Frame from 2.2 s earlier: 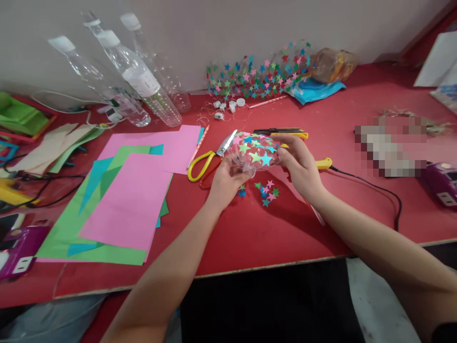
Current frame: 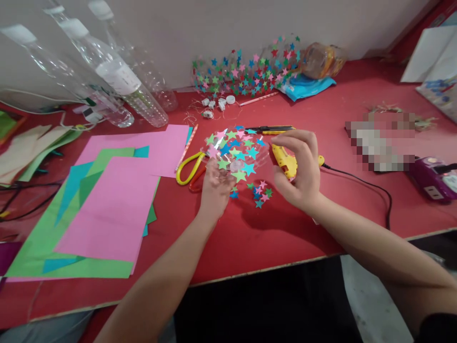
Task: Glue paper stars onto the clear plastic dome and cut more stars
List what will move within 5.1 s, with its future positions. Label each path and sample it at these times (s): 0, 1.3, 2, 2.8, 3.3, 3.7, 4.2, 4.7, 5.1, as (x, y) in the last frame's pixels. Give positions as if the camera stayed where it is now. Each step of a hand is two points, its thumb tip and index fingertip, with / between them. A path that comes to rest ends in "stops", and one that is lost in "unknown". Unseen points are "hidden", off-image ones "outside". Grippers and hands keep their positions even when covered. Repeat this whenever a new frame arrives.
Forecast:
light green paper star: (234, 190) (234, 190) hidden hidden (256, 189) (260, 190) (257, 191) (235, 177) (226, 168)
left hand: (240, 171)/(224, 162) (208, 169)/(197, 148) (233, 201)/(221, 213) (255, 192)/(249, 204) (258, 186)/(253, 199) (262, 189)/(255, 202) (254, 191)/(254, 202) (234, 180)/(231, 187) (221, 170)/(223, 175)
right hand: (280, 167)/(270, 144) (276, 157)/(269, 150) (245, 192)/(244, 194) (261, 188)/(259, 191) (265, 194)/(263, 198) (262, 198)/(262, 203) (257, 189)/(262, 194) (286, 165)/(276, 156) (302, 164)/(295, 160)

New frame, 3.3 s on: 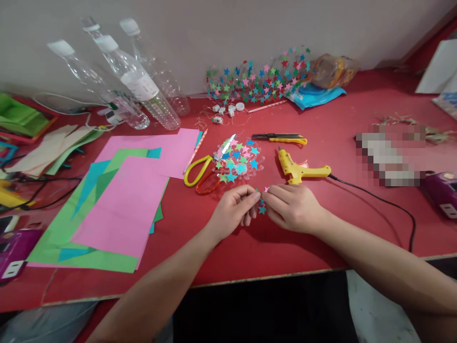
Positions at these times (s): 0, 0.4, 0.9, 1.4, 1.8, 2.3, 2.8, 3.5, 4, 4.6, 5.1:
yellow hot glue gun: (297, 170) (297, 170) (297, 170) (292, 168) (295, 170) (282, 196) (275, 204) (285, 197) stops
light green paper star: (260, 195) (263, 196) (260, 197) (239, 183) (231, 174) (261, 194) (249, 185) (232, 173) stops
left hand: (262, 193)/(257, 205) (265, 196)/(258, 209) (258, 197)/(257, 209) (239, 186)/(236, 192) (227, 176)/(229, 180) (261, 194)/(259, 199) (267, 200)/(263, 206) (230, 180)/(231, 183) stops
right hand: (268, 201)/(267, 205) (265, 205)/(265, 210) (261, 196)/(265, 201) (292, 173)/(282, 163) (308, 173)/(301, 168) (272, 196)/(277, 195) (270, 201)/(268, 199) (267, 211)/(270, 205) (265, 209)/(273, 210) stops

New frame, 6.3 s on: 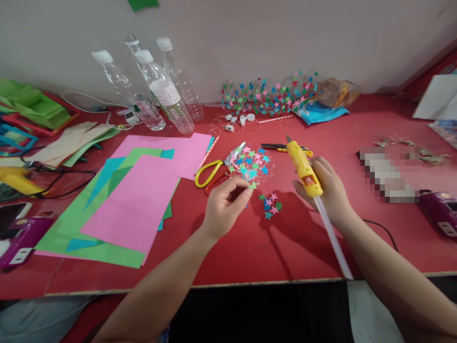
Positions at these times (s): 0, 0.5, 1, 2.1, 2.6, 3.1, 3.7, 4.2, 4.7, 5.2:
yellow hot glue gun: (303, 168) (294, 177) stops
light green paper star: (253, 186) (264, 195) (266, 200) (261, 192) (259, 189) (259, 188) (258, 189) (253, 180) stops
left hand: (250, 190)/(251, 195) (261, 197)/(258, 202) (264, 200)/(260, 206) (259, 202)/(257, 182) (257, 198)/(260, 187) (258, 198)/(261, 186) (254, 189)/(256, 190) (251, 180)/(250, 183) stops
right hand: (295, 182)/(301, 180) (292, 184)/(283, 177) (274, 203)/(270, 204) (267, 190)/(267, 192) (265, 189)/(264, 190) (264, 185)/(263, 188) (262, 185)/(261, 186) (283, 175)/(280, 176) stops

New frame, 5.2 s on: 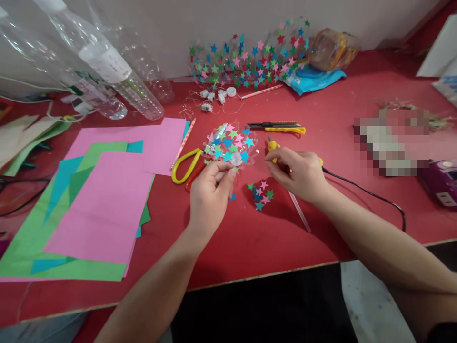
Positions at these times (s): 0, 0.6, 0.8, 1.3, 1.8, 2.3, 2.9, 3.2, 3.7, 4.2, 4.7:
light green paper star: (238, 171) (240, 172) (241, 173) (243, 173) (245, 173) (247, 171) stops
blue paper star: (233, 197) (233, 197) (233, 197) (233, 197) (233, 197) (233, 197) (233, 197) (233, 197) (233, 197) (240, 192) (248, 186)
left hand: (235, 171)/(234, 173) (234, 170)/(234, 173) (237, 173)/(239, 177) (243, 181)/(249, 174) (244, 184)/(247, 168) (224, 171)/(223, 169) (174, 154)/(179, 180) (198, 158)/(189, 156) (201, 161)/(198, 159) (195, 160)/(194, 158) (246, 189)/(240, 205)
right hand: (271, 163)/(267, 164) (269, 164)/(266, 165) (263, 171)/(256, 165) (252, 174)/(248, 172) (248, 175)/(252, 174) (253, 176)/(248, 172) (273, 159)/(267, 157) (271, 165)/(264, 165) (233, 201)/(239, 202) (236, 204)/(242, 208) (257, 184)/(254, 191)

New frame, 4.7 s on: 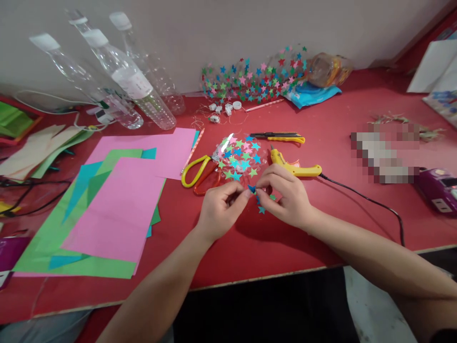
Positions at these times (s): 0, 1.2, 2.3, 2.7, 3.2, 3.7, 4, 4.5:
yellow hot glue gun: (289, 169) (283, 146) (272, 184) (273, 183) (272, 183) (273, 184) (271, 188) (294, 145)
blue paper star: (252, 190) (219, 167) (223, 172) (223, 171) (224, 171) (224, 171) (224, 170) (245, 184)
left hand: (250, 191)/(245, 206) (217, 172)/(219, 179) (221, 176)/(224, 185) (222, 176)/(225, 185) (220, 176)/(225, 185) (221, 176)/(224, 185) (221, 177)/(225, 182) (239, 189)/(240, 199)
right hand: (261, 187)/(258, 194) (294, 161)/(292, 149) (257, 197)/(270, 200) (259, 196)/(266, 198) (258, 198)/(269, 199) (257, 199)/(271, 200) (256, 199)/(271, 200) (290, 161)/(290, 150)

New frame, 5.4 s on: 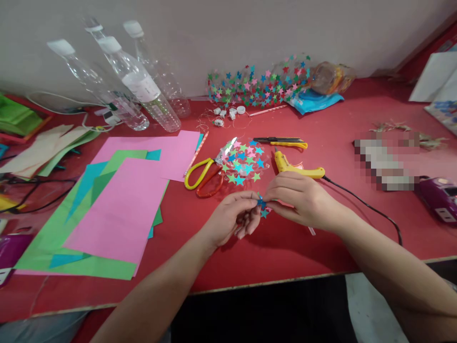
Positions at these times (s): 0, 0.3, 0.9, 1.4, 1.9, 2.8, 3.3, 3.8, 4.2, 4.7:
blue paper star: (261, 202) (274, 169) (262, 185) (258, 189) (255, 190) stops
left hand: (259, 201)/(257, 213) (259, 200)/(257, 203) (252, 196)/(257, 183) (251, 194)/(253, 178) (248, 191)/(255, 185) (249, 195)/(255, 188) (253, 194)/(256, 188) (251, 192)/(255, 188) (251, 194)/(254, 191) (252, 194)/(254, 192)
right hand: (268, 204)/(264, 208) (279, 169)/(279, 174) (268, 185)/(267, 188) (263, 188)/(262, 191) (261, 190)/(260, 193) (263, 194)/(257, 191) (264, 190)/(259, 191) (261, 187)/(259, 191) stops

